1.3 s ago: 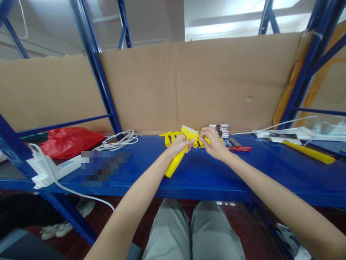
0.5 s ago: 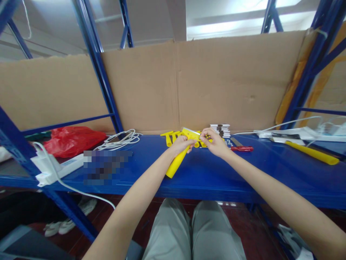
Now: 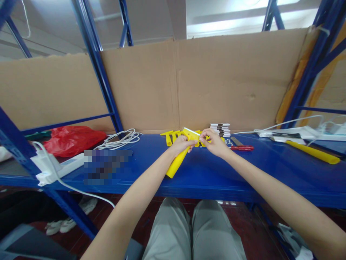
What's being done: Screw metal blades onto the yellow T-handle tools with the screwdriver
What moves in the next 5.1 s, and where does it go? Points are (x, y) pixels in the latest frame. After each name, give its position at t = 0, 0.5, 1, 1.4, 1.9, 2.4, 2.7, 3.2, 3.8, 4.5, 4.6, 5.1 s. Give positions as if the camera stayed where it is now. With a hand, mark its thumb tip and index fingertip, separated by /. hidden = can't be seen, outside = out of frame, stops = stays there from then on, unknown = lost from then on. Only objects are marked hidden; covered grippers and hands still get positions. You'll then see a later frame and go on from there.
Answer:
red-handled screwdriver: (236, 148) (236, 148) (236, 148) (236, 148) (236, 148) (236, 148) (234, 148) (231, 148) (224, 147) stops
left hand: (198, 142)/(192, 146) (196, 144)/(194, 146) (197, 145)/(195, 146) (198, 144)/(194, 146) (198, 144)/(195, 146) (190, 138)/(188, 141) (189, 139)/(187, 142) (189, 146)/(188, 146) (192, 149)/(189, 148) stops

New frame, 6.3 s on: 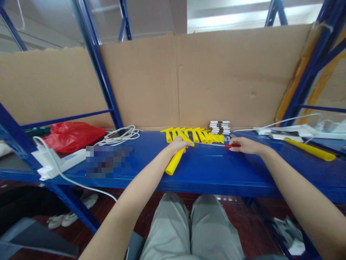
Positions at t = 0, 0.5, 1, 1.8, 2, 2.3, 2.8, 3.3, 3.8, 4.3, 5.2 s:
red-handled screwdriver: (223, 146) (223, 146) (223, 145) (223, 144) (223, 144) (223, 145) (221, 143) (219, 143) (217, 139) (214, 141) (213, 140)
left hand: (191, 145)/(189, 145) (192, 144)/(190, 144) (192, 143)/(189, 144) (190, 141)/(187, 142) (190, 142)/(189, 143) (190, 142)/(189, 143) (191, 146)/(188, 145) (186, 145)/(185, 144) (184, 143)/(184, 143) (182, 141)/(183, 141) (181, 141)/(182, 141)
right hand: (228, 149)/(230, 149) (227, 150)/(230, 149) (227, 150)/(230, 150) (227, 148)/(231, 148) (227, 149)/(231, 148) (227, 149)/(231, 149) (227, 146)/(226, 147) (225, 148)/(228, 142) (227, 139)/(223, 138) (223, 142)/(223, 139) (220, 141)/(221, 140)

